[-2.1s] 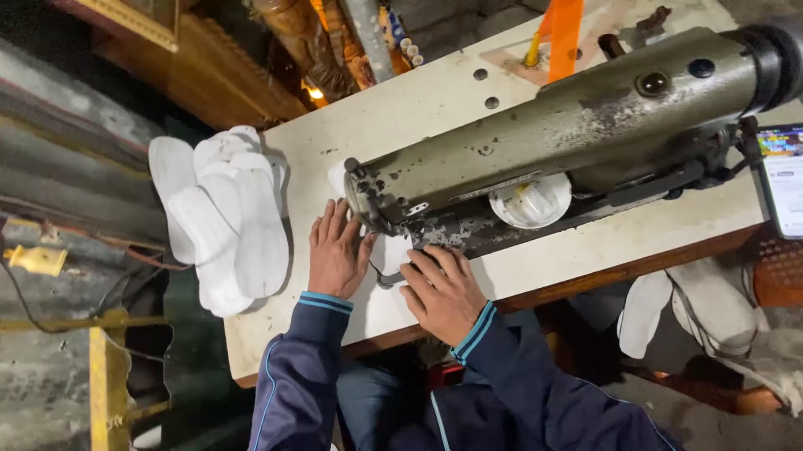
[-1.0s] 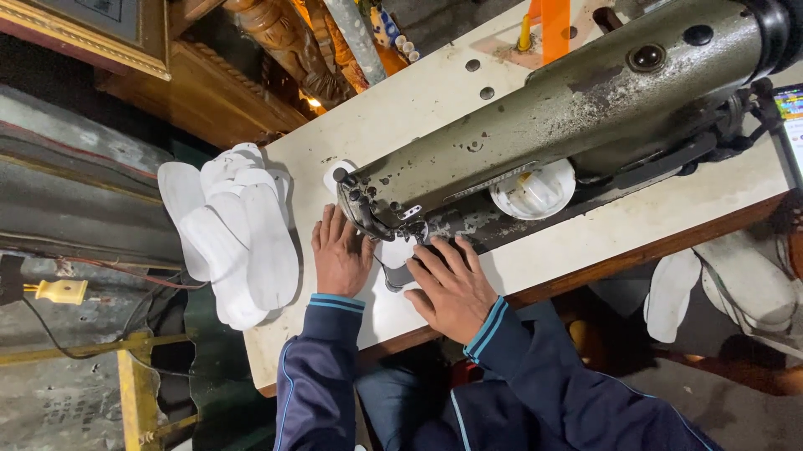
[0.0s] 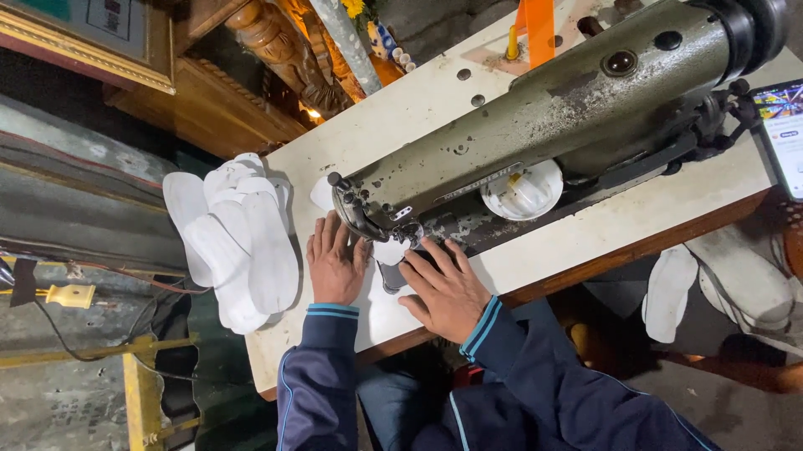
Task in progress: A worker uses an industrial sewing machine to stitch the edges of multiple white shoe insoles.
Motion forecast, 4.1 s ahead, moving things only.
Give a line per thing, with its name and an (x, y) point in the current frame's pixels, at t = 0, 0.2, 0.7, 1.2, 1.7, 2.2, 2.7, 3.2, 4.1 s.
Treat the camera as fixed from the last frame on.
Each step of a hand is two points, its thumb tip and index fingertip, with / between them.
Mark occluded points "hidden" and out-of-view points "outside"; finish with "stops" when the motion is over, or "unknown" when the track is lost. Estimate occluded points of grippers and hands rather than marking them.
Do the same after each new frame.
white shoe insole: (380, 247) (378, 246) (348, 237) (347, 241) (350, 256) (368, 272) (384, 281) (377, 282) (378, 292)
white shoe insole: (669, 293) (669, 293) (669, 293) (669, 293) (669, 293) (669, 293) (669, 293) (665, 291) (707, 291)
left hand: (364, 240)/(349, 217) (364, 242)/(347, 223) (363, 255)/(342, 236) (362, 263)/(339, 246) (359, 277)/(336, 264) (363, 305)/(345, 294) (393, 331)/(374, 317) (378, 341)/(365, 325) (398, 361)/(381, 337)
right hand: (401, 301)/(402, 268) (399, 302)/(402, 268) (400, 300)/(402, 269) (400, 299)/(403, 268) (400, 299)/(404, 269) (463, 335)/(460, 311) (634, 329)/(659, 310) (665, 340)/(666, 324) (736, 310)/(752, 311)

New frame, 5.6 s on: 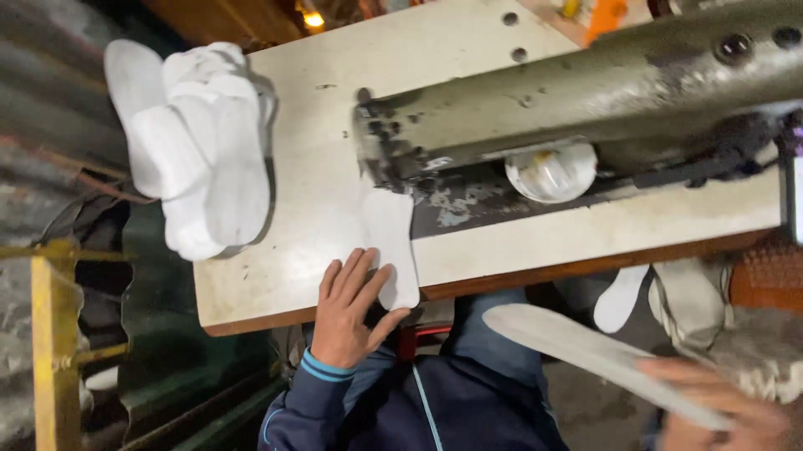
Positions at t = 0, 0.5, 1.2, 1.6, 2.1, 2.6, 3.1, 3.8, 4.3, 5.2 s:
white shoe insole: (391, 241) (381, 232) (384, 228) (383, 225) (386, 219) (388, 217) (389, 218) (391, 213) (389, 210) (389, 205)
white shoe insole: (602, 361) (501, 357) (440, 266) (445, 256) (451, 259) stops
left hand: (406, 310)/(391, 267) (406, 309)/(384, 267) (408, 305)/(389, 257) (404, 303)/(383, 258) (415, 296)/(392, 253) (415, 295)/(393, 247) (411, 290)/(396, 251) (419, 282)/(398, 243) (416, 278)/(396, 239) (410, 271)/(393, 230)
right hand: (694, 421)/(675, 395) (579, 432)/(577, 398) (489, 318)/(471, 298) (495, 289)/(460, 265) (446, 260)/(434, 231) (439, 259)/(443, 227) (443, 256)/(448, 231) (445, 251)/(447, 230) (447, 264)/(456, 245) (487, 295)/(450, 253)

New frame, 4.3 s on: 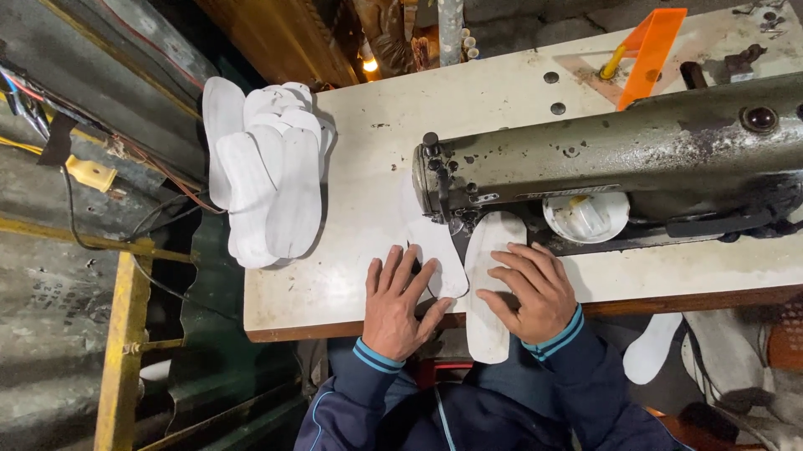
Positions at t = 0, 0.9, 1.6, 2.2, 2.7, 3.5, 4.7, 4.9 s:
white shoe insole: (430, 236) (430, 231) (427, 229) (427, 226) (425, 224) (428, 216) (427, 139) (427, 134)
white shoe insole: (492, 286) (490, 286) (490, 289) (491, 294) (480, 335) (467, 335) (453, 302) (451, 298)
left hand: (451, 301)/(435, 263) (445, 294)/(432, 255) (442, 288)/(430, 249) (436, 279)/(426, 244) (432, 269)/(424, 232) (428, 253)/(424, 219) (423, 230)/(417, 203) (423, 224)/(417, 198)
right hand: (481, 290)/(490, 273) (516, 325)/(484, 281) (508, 325)/(484, 281) (506, 315)/(486, 283) (486, 366)/(473, 321) (476, 343)/(463, 315) (473, 312)/(454, 285) (473, 310)/(454, 282)

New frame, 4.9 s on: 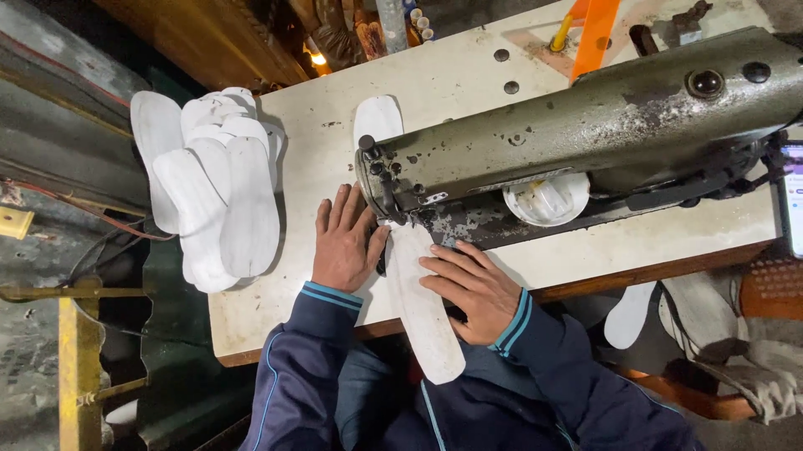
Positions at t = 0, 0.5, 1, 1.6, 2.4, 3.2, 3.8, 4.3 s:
white shoe insole: (379, 132) (378, 127) (359, 135) (345, 211) (228, 211) stops
white shoe insole: (423, 301) (419, 291) (414, 280) (413, 267) (408, 255) (404, 246) (398, 233) (398, 233)
left hand: (386, 227)/(377, 199) (380, 219)/(375, 189) (357, 209)/(352, 192) (327, 251)/(327, 250) (302, 289)/(285, 273) (390, 258)/(382, 229) (385, 258)/(378, 231) (391, 261)/(379, 232)
right hand: (446, 310)/(424, 284) (446, 310)/(419, 274) (448, 312)/(420, 276) (444, 320)/(418, 280) (426, 332)/(417, 280) (426, 304)/(424, 275) (411, 292)/(415, 257) (410, 282)/(417, 250)

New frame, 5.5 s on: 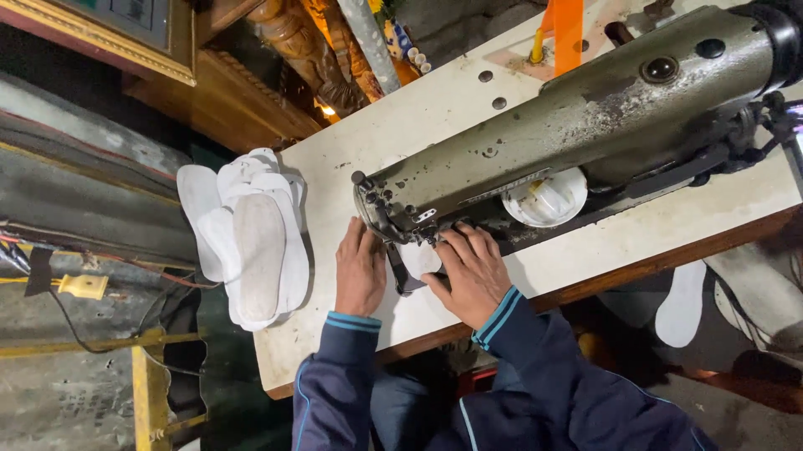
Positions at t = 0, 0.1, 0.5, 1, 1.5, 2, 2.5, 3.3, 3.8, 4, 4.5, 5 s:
white shoe insole: (410, 238) (411, 236) (399, 208) (398, 202) (377, 212) (386, 280) (417, 300) (413, 282) (407, 270) (407, 267) (405, 262) (405, 258)
left hand: (378, 253)/(376, 223) (380, 246)/(378, 212) (385, 232)/(382, 198) (387, 217)/(380, 187) (367, 233)/(359, 207) (394, 327)/(378, 307) (447, 356)/(421, 332) (428, 349)/(417, 325) (409, 335)/(403, 311) (410, 332)/(401, 309) (408, 324)/(401, 303) (409, 314)/(401, 296)

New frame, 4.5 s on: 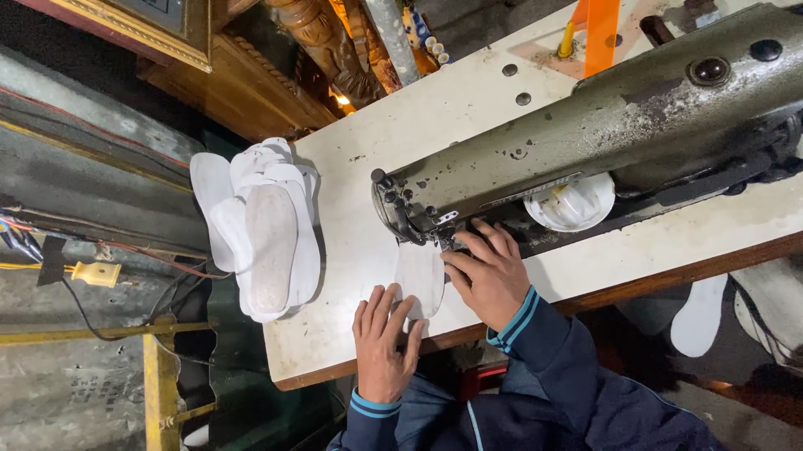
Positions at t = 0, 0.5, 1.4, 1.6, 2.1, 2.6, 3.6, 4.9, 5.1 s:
white shoe insole: (419, 259) (419, 255) (414, 252) (412, 250) (406, 241) (399, 224) (376, 234) (405, 281) (412, 288)
left hand: (420, 323)/(413, 301) (421, 312)/(413, 294) (427, 292)/(416, 271) (425, 288)/(416, 267) (393, 247)/(397, 229) (394, 240)/(395, 214) (395, 256)/(380, 234) (414, 330)/(400, 312) (426, 345)/(412, 327)

